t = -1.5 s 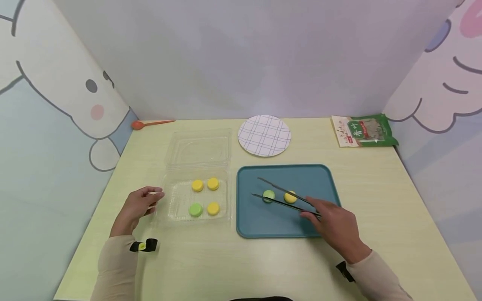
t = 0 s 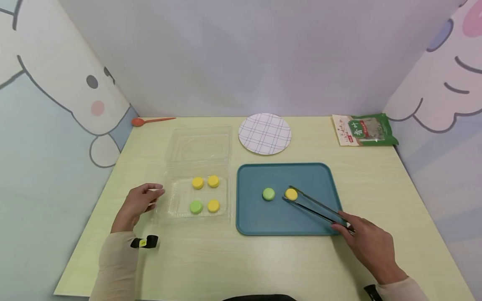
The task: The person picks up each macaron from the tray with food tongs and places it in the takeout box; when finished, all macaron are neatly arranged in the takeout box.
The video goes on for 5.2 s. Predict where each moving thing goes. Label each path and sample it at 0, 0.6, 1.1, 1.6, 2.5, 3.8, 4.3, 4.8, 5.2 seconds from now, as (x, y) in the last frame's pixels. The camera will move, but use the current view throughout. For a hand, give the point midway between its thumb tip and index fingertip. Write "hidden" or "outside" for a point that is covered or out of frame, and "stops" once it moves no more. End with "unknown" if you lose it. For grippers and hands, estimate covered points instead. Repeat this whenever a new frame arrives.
metal food tongs: (319, 210) (317, 202) (294, 189) (263, 184) (228, 186) (206, 181) (205, 182) (209, 184) (219, 188)
yellow macaron: (291, 194) (288, 186) (263, 176) (233, 174) (199, 182) (183, 182) stops
right hand: (338, 224) (337, 216) (311, 201) (281, 198) (245, 198) (214, 188) (212, 188) (218, 191) (229, 196)

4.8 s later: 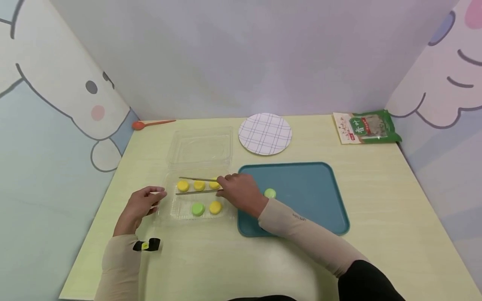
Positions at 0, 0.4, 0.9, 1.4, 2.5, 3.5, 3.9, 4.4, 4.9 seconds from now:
metal food tongs: (209, 186) (219, 190) (237, 192) (253, 195) (293, 199) (300, 205) (300, 205) (297, 200) (284, 192)
green macaron: (270, 194) (270, 194) (270, 194) (270, 194) (270, 194) (269, 195) (268, 194) (266, 190) (251, 181)
right hand: (218, 192) (229, 197) (248, 201) (266, 205) (308, 212) (318, 219) (315, 217) (314, 211) (300, 204)

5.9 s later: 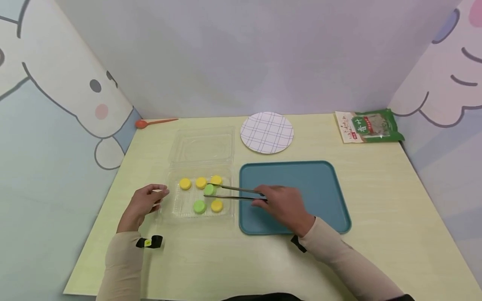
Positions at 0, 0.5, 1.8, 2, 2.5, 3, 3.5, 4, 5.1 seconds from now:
metal food tongs: (241, 194) (223, 196) (207, 203) (206, 203) (213, 200) (229, 196) (249, 196) (268, 197) (333, 180)
green macaron: (210, 190) (194, 194) (182, 205) stops
right hand: (254, 203) (235, 204) (217, 211) (217, 212) (225, 207) (243, 205) (264, 206) (283, 208) (348, 198)

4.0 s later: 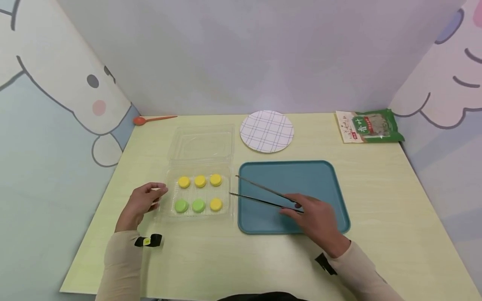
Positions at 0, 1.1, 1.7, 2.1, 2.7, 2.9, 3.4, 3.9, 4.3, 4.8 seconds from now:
metal food tongs: (269, 197) (333, 180) (360, 185) (360, 190) (359, 194) stops
left hand: (163, 188) (163, 188) (163, 188) (163, 188) (163, 188) (163, 188) (155, 177) (155, 158) (162, 153) (166, 152)
right hand: (283, 208) (348, 199) (369, 206) (370, 207) (366, 219) (364, 211) (286, 171) (238, 145) (235, 141) (233, 142)

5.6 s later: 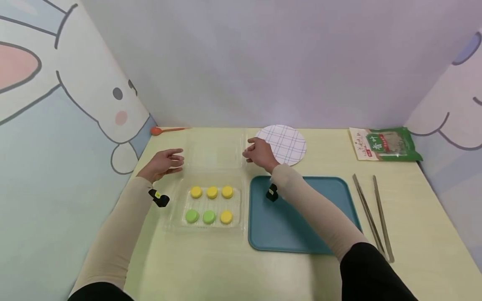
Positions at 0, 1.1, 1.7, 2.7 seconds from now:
clear plastic takeout box with hinged lid: (213, 177) (209, 188) (206, 194) (208, 201)
left hand: (179, 157) (171, 173) (165, 174) (168, 192)
right hand: (245, 147) (243, 175) (244, 177) (246, 189)

